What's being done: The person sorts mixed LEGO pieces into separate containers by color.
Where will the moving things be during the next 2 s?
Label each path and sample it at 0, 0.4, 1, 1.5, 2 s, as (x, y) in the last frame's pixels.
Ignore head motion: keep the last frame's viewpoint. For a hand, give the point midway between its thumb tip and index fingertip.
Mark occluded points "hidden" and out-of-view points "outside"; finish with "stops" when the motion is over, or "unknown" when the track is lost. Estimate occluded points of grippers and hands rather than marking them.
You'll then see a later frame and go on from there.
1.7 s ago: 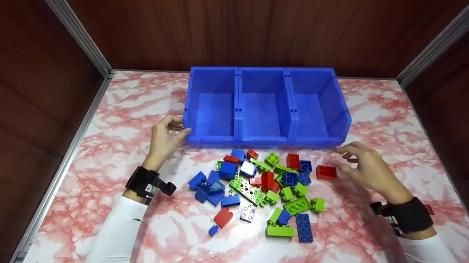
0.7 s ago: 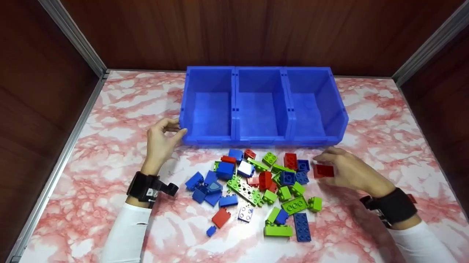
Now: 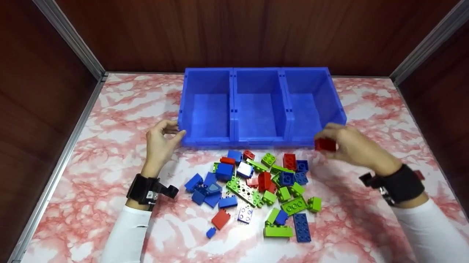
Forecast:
red brick: (325, 145) (318, 113) (301, 107) (297, 108) (302, 118)
right hand: (321, 146) (314, 115) (302, 110) (300, 114) (303, 106)

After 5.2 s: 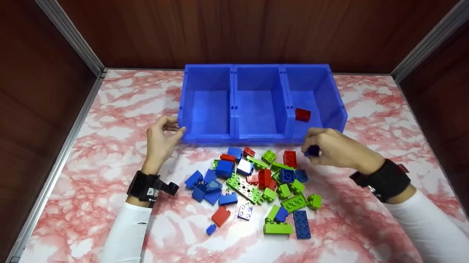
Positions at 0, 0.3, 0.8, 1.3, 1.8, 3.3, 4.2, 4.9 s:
dark blue square brick: (313, 150) (291, 134) (265, 104) (249, 106) hidden (255, 117) stops
red brick: (289, 159) (289, 159) (289, 159) (289, 159) (289, 159) (291, 160) (314, 161) (316, 162)
right hand: (310, 153) (285, 137) (264, 105) (252, 108) (256, 113) (294, 162) (316, 165) (313, 165)

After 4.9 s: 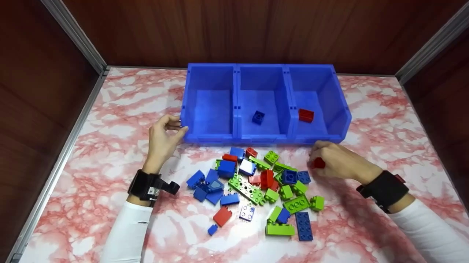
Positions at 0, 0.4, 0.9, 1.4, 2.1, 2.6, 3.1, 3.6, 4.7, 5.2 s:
red brick: (319, 163) (320, 156) (315, 122) (303, 123) (306, 128) stops
dark blue square brick: (289, 177) (289, 177) (289, 177) (289, 177) (289, 177) (289, 177) (290, 178) (290, 169) (247, 124) (247, 125)
right hand: (316, 166) (317, 160) (311, 124) (304, 128) (309, 121) (295, 161) (288, 180) (287, 172) (250, 128) (250, 127)

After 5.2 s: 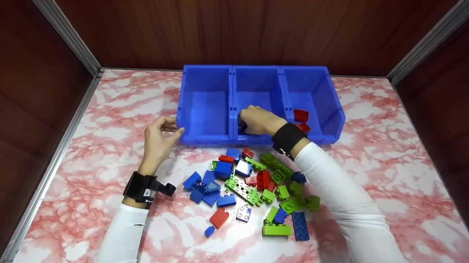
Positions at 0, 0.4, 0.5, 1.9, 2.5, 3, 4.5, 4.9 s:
lime green flat brick: (282, 168) (282, 168) (282, 168) (282, 166) (269, 144) (222, 121) (199, 131) (202, 132)
right hand: (246, 128) (248, 126) (251, 128) (283, 160) (269, 138) (225, 117) (203, 121) (200, 114)

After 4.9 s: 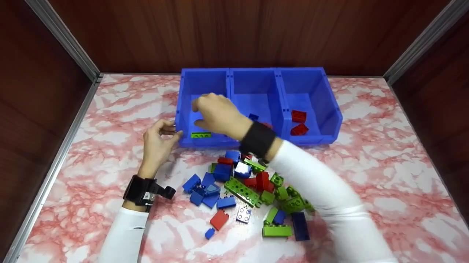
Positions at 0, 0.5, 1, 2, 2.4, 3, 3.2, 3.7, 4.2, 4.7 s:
blue studded brick: (297, 179) (297, 179) (297, 179) (303, 169) (302, 171) (298, 162) (289, 153) (262, 126) (253, 129) (252, 130)
right hand: (198, 117) (247, 136) (289, 162) (304, 172) (301, 175) (296, 167) (287, 155) (263, 129) (263, 126) (260, 130)

